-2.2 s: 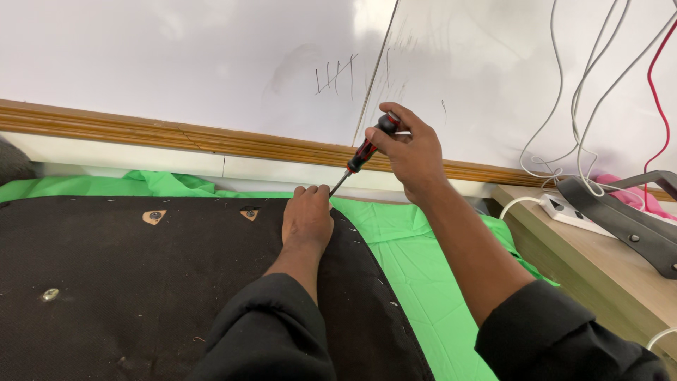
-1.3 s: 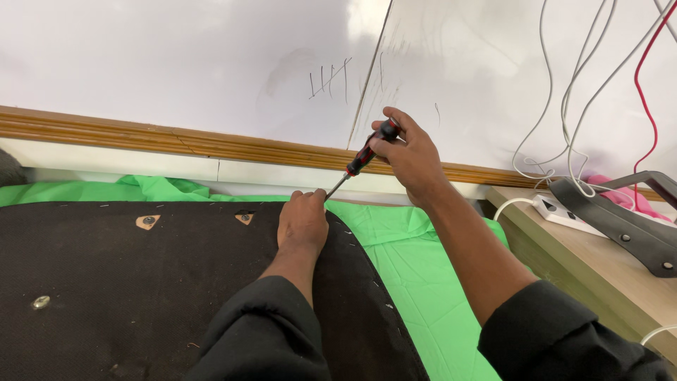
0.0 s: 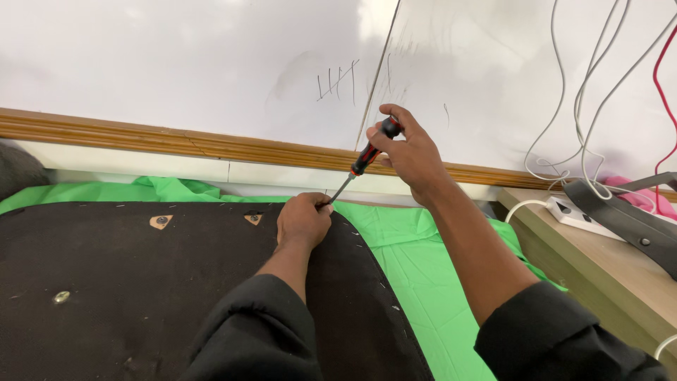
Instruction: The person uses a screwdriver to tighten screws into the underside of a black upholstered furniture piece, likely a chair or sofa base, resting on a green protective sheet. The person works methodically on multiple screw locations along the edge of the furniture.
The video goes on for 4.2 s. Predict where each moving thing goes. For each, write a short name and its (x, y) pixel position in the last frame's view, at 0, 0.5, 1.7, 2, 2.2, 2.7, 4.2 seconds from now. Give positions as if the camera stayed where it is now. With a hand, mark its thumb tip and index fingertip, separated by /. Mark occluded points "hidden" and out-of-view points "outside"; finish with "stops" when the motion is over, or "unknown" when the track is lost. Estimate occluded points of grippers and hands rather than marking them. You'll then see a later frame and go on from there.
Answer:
red and black screwdriver: (364, 160) (359, 159) (354, 156) (361, 155) (355, 155) (360, 159) (349, 156)
left hand: (329, 207)/(330, 203) (330, 203)/(330, 195) (340, 192)/(340, 191) (345, 194)/(338, 190) (341, 192)/(339, 190) (344, 193)/(338, 191) (338, 195)/(335, 198)
right hand: (373, 135)/(382, 114) (373, 140)/(380, 108) (352, 139)/(357, 108) (346, 138)/(368, 126) (354, 141)/(360, 121) (346, 143)/(372, 140) (344, 156)/(360, 105)

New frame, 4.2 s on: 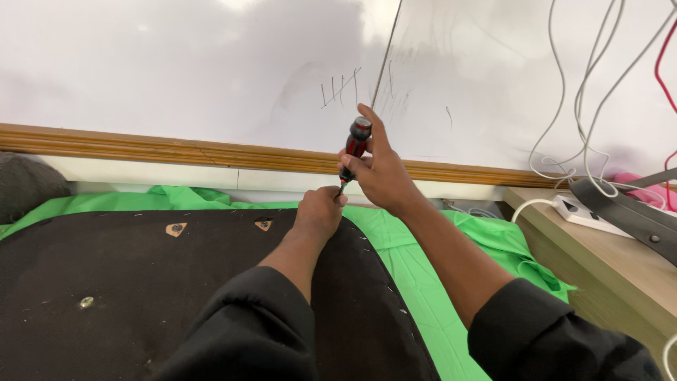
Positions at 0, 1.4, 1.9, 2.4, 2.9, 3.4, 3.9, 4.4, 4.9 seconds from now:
red and black screwdriver: (352, 158) (376, 167) (379, 172) (380, 176) (383, 174) (376, 170) (384, 173) (382, 171) (376, 166)
left hand: (344, 196)/(341, 199) (364, 204)/(356, 202) (357, 204)/(355, 204) (356, 207)/(356, 204) (361, 201)/(357, 202) (354, 205)/(350, 209) (356, 204)/(356, 203) stops
right hand: (347, 158)/(362, 108) (374, 153)/(382, 131) (385, 154)/(391, 130) (389, 167)/(388, 131) (388, 157)/(394, 130) (380, 161)/(390, 123) (383, 155)/(403, 133) (378, 159)/(398, 135) (377, 142)/(388, 127)

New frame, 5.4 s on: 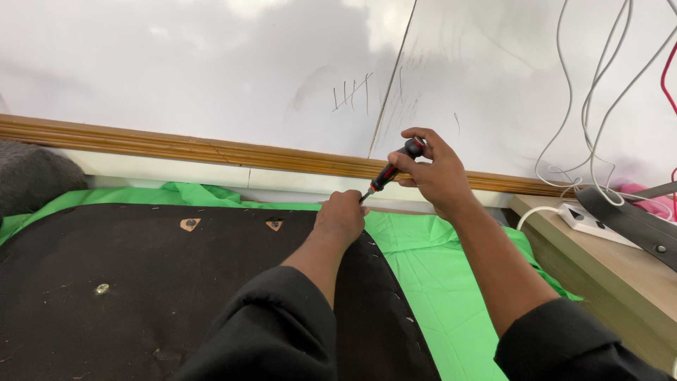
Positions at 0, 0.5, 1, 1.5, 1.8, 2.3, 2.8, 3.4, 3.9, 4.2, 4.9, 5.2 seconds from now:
right hand: (393, 158)/(402, 137) (395, 162)/(410, 127) (393, 160)/(401, 120) (397, 151)/(403, 127) (389, 147)/(406, 155) (383, 154)/(396, 149) (387, 159)/(392, 138) (388, 155)/(401, 134) (393, 158)/(402, 146) (390, 160)/(395, 135) (389, 161)/(384, 135) (379, 160)/(382, 141)

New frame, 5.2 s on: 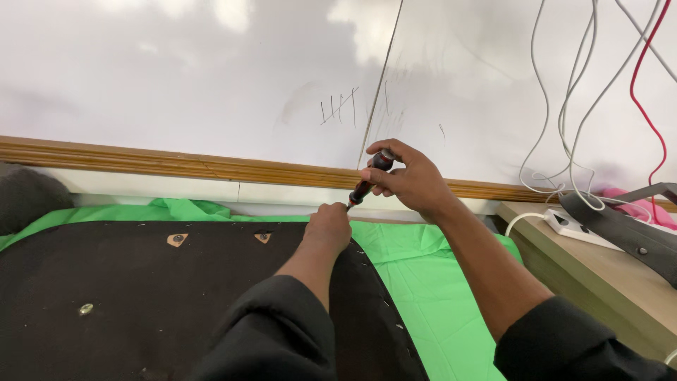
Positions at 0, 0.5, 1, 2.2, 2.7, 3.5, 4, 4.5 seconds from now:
right hand: (364, 172)/(367, 154) (364, 166)/(379, 166) (367, 171)/(378, 164) (375, 166)/(386, 160) (373, 166)/(385, 162) (372, 172)/(376, 150) (375, 177)/(375, 153) (378, 181)/(378, 157)

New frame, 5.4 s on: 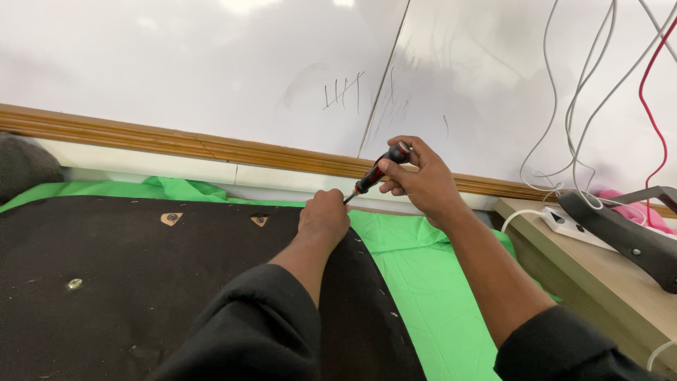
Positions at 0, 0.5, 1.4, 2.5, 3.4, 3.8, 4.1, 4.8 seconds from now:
right hand: (384, 164)/(389, 146) (379, 159)/(389, 154) (382, 159)/(391, 166) (376, 166)/(379, 148) (376, 163)/(388, 154) (378, 162)/(384, 149) (379, 160)/(382, 143) (380, 164)/(381, 138)

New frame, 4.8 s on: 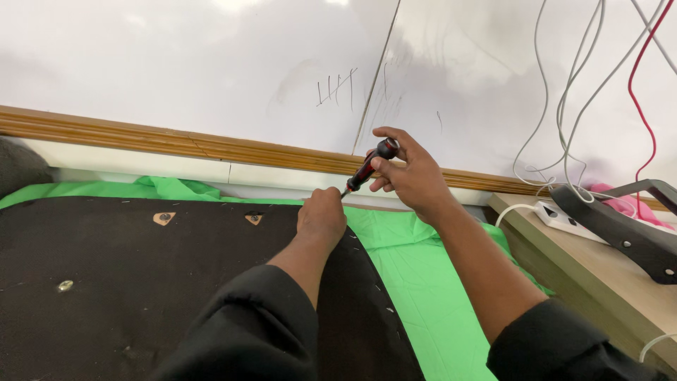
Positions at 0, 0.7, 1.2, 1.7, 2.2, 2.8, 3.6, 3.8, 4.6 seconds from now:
left hand: (336, 212)/(334, 206) (340, 210)/(335, 208) (341, 209)/(336, 206) (337, 207)/(335, 203) (333, 205)/(333, 203) (330, 207)/(334, 201) (341, 205)/(333, 198) (348, 199)/(338, 195) (343, 199)/(341, 195)
right hand: (375, 162)/(376, 135) (365, 162)/(377, 153) (362, 161)/(375, 148) (366, 163)/(369, 146) (355, 164)/(360, 135) (352, 154)/(368, 143) (361, 161)/(365, 132) (356, 154)/(374, 150) (350, 160)/(372, 161)

